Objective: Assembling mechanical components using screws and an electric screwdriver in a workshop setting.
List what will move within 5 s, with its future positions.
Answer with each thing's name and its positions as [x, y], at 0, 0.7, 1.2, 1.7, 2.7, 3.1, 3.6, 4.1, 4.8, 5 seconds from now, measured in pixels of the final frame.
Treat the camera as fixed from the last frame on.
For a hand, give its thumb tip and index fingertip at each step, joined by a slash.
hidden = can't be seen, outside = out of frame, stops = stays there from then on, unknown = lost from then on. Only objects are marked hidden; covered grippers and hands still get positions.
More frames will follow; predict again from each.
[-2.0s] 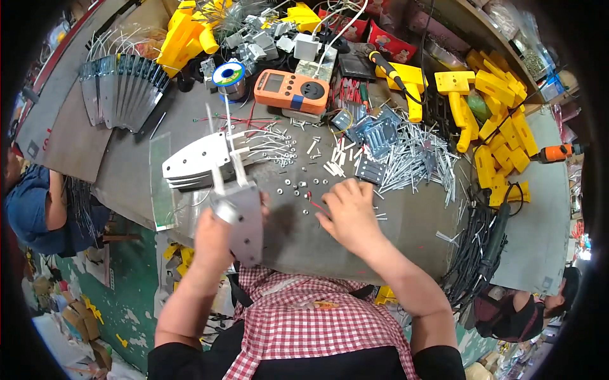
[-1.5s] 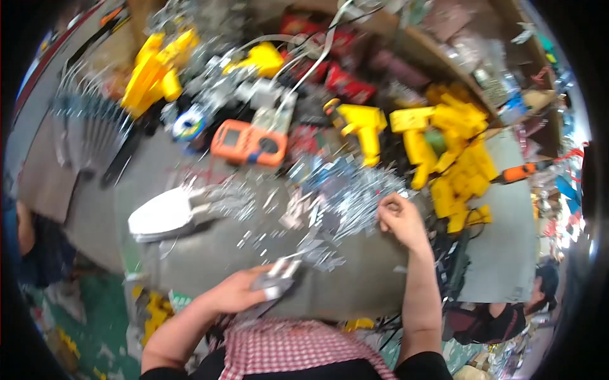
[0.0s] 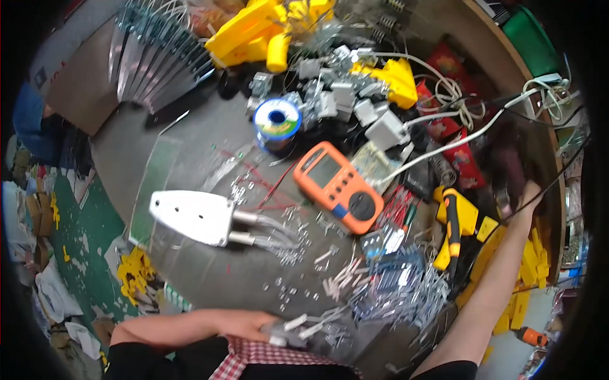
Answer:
tapered metal heating plate with white leads: [283, 335] [255, 338] [272, 353] [274, 365] [277, 348] [280, 349] [276, 344] [286, 342] [381, 351] [375, 358]
square ribbed metal bracket: hidden [358, 301] [359, 356] [298, 354] [304, 325] [307, 338] [302, 320] [316, 334] hidden hidden
left hand: [275, 346]/[290, 339] [266, 334]/[279, 321] [284, 346]/[299, 330] [290, 358]/[302, 350] [287, 332]/[299, 329] [287, 348]/[297, 335] [287, 329]/[300, 318] [292, 344]/[304, 310] [383, 257]/[405, 247] [359, 285]/[370, 275]
right hand: [527, 166]/[527, 168] [346, 298]/[353, 292] [375, 365]/[378, 361] [309, 353]/[317, 354] [315, 352]/[320, 347] [305, 353]/[312, 352] [342, 331]/[348, 333] [300, 354]/[304, 350] [382, 362]/[411, 331] [378, 370]/[401, 336]

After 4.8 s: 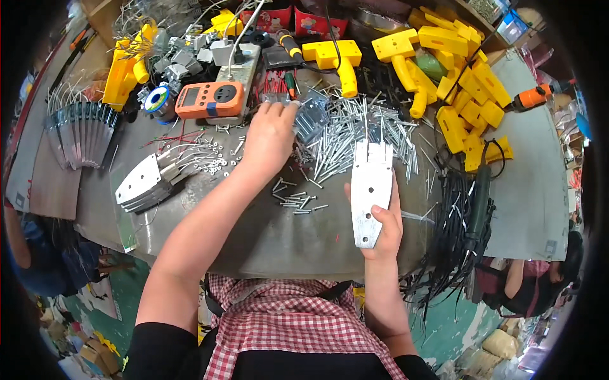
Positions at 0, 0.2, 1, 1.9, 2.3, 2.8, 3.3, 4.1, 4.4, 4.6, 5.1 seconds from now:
tapered metal heating plate with white leads: [371, 201] [378, 216] [308, 268] [286, 266] [271, 266] [271, 270] [281, 268] stops
orange electric screwdriver: [534, 97] [534, 97] [534, 97] [534, 97] [534, 97] [550, 103] [453, 217] [392, 234] [377, 234] [372, 235] [375, 240]
square ribbed metal bracket: hidden [300, 151] [295, 237] [281, 231] [265, 233] [263, 239] [274, 228] [279, 235] stops
left hand: [293, 122]/[299, 100] [279, 148]/[280, 133] [282, 236]/[280, 222] [294, 255]/[286, 239] [274, 252]/[270, 249] [275, 257]/[270, 254] [289, 248]/[276, 247] [289, 259]/[278, 254] [291, 262]/[277, 255] [287, 266]/[272, 255] [236, 221]/[244, 211]
right hand: [377, 209]/[386, 165] [388, 224]/[387, 181] [318, 282]/[314, 235] [275, 296]/[299, 241] [516, 115]/[516, 115] [565, 91]/[568, 99] [504, 227]/[491, 178] [410, 226]/[398, 208] [393, 228]/[383, 211] [391, 230]/[380, 211] [391, 234]/[381, 213]

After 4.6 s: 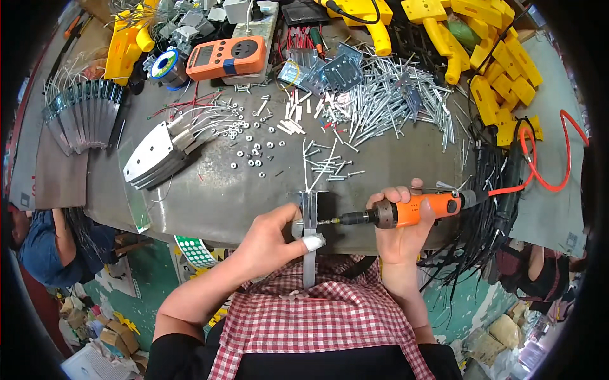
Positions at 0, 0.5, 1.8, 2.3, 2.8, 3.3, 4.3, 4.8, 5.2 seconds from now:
tapered metal heating plate with white leads: [309, 247] [312, 245] [310, 244] [310, 244] [304, 246] [302, 247] [308, 186] stops
orange electric screwdriver: [416, 210] [418, 216] [416, 215] [413, 211] [419, 209] [409, 213] [420, 223] [421, 220] [417, 218]
square ribbed metal bracket: [315, 208] [317, 205] [314, 206] [313, 206] [306, 204] [302, 204] [318, 236] stops
square ribbed metal bracket: [304, 208] [305, 206] [302, 207] [302, 206] [291, 206] [288, 208] [307, 237] stops
left hand: [317, 242]/[300, 229] [258, 193]/[268, 181] [303, 241]/[290, 221] [307, 242]/[291, 221] [305, 245]/[284, 223] [301, 244]/[281, 219] [288, 215]/[293, 199] [276, 183]/[282, 172] [289, 227]/[287, 219]
right hand: [430, 204]/[418, 182] [430, 208]/[419, 184] [428, 208]/[415, 182] [422, 209]/[414, 188] [423, 206]/[414, 179] [410, 209]/[404, 184] [432, 220]/[425, 192] [431, 218]/[425, 189] [428, 217]/[421, 189]

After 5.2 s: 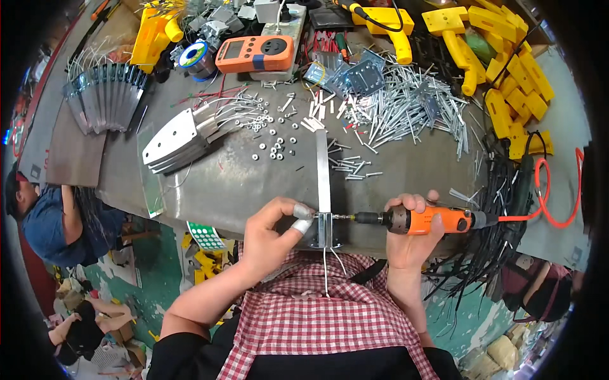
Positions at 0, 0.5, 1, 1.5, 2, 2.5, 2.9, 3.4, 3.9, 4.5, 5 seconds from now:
tapered metal heating plate with white leads: [324, 182] [324, 182] [324, 182] [327, 185] [327, 185] [338, 181] [323, 187] [130, 154] [130, 161] stops
tapered metal heating plate with white leads: [170, 137] [170, 137] [170, 137] [170, 137] [170, 137] [170, 137] [170, 137] [170, 137] [187, 154] [317, 264] [308, 250]
orange electric screwdriver: [430, 220] [430, 220] [428, 218] [425, 219] [425, 218] [445, 207] [500, 166] [494, 171] stops
square ribbed metal bracket: [319, 230] [319, 230] [319, 230] [322, 233] [322, 233] [328, 226] [329, 227] [133, 140] stops
square ribbed metal bracket: hidden hidden hidden hidden hidden hidden hidden hidden [363, 227] [336, 223] [330, 211]
left hand: [303, 222]/[302, 215] [306, 220]/[307, 208] [299, 221]/[312, 211] [320, 235]/[319, 215] [320, 238]/[321, 216] [328, 230]/[332, 192] [307, 192]/[308, 185] [132, 158]/[116, 155] [186, 165]/[191, 136] [338, 255]/[345, 230] [316, 226]/[331, 226]
right hand: [440, 220]/[434, 193] [441, 217]/[432, 191] [439, 215]/[432, 192] [436, 218]/[429, 201] [433, 218]/[428, 200] [455, 197]/[439, 180] [458, 145]/[472, 132] [440, 110]/[442, 107] [377, 221]/[379, 214] [353, 215]/[358, 207] [370, 201]/[371, 192]

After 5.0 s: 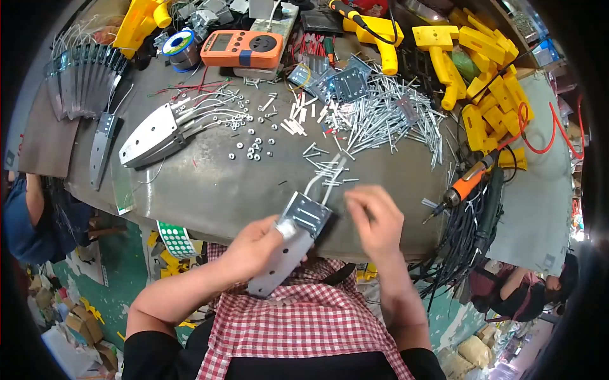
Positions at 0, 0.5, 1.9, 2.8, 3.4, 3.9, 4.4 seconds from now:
tapered metal heating plate with white leads: [284, 254] [279, 238] [290, 215] [359, 203] [322, 234] [300, 247] [305, 246]
square ribbed metal bracket: [306, 215] [290, 190] [306, 177] hidden hidden [313, 203] [320, 204]
square ribbed metal bracket: [348, 84] [348, 84] [348, 84] [357, 142] [310, 189] [302, 202] [310, 202]
left hand: [293, 229]/[306, 230] [276, 207]/[296, 209] [303, 218]/[293, 176] [341, 125]/[346, 111] [296, 182]/[307, 162] [313, 225]/[289, 216] [317, 226]/[296, 217]
right hand: [346, 206]/[348, 197] [322, 216]/[320, 205] [307, 211]/[305, 197] [370, 220]/[361, 164] [342, 259]/[318, 195] [332, 248]/[339, 213] [459, 186]/[487, 181]

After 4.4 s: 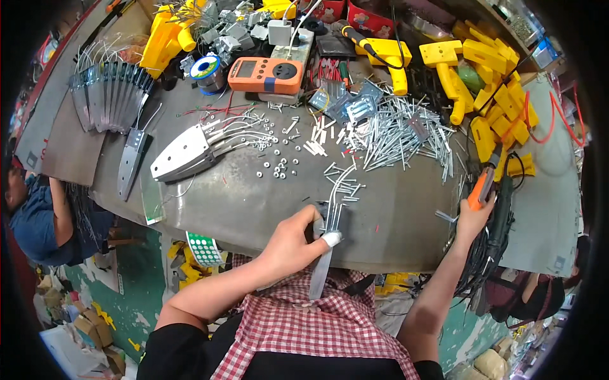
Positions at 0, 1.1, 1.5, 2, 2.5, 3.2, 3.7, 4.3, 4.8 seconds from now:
orange electric screwdriver: [481, 190] [424, 236] [422, 237] [422, 235] [416, 239] [419, 237] [417, 238] [414, 237] [412, 233]
square ribbed metal bracket: [338, 218] [329, 222] stops
square ribbed metal bracket: [328, 217] [320, 220] stops
left hand: [335, 238]/[316, 231] [324, 248]/[308, 235] [323, 246]/[305, 233] [323, 247]/[306, 230] [288, 184]/[296, 173] [275, 226]/[289, 208] [303, 235]/[299, 227] [305, 233]/[301, 228] [315, 249]/[308, 229]
right hand: [468, 197]/[495, 190] [437, 235]/[430, 215] [433, 234]/[427, 216] [433, 238]/[425, 215] [426, 241]/[418, 219] [429, 239]/[421, 216] [429, 239]/[420, 217] [425, 235]/[415, 214] [424, 233]/[416, 216]

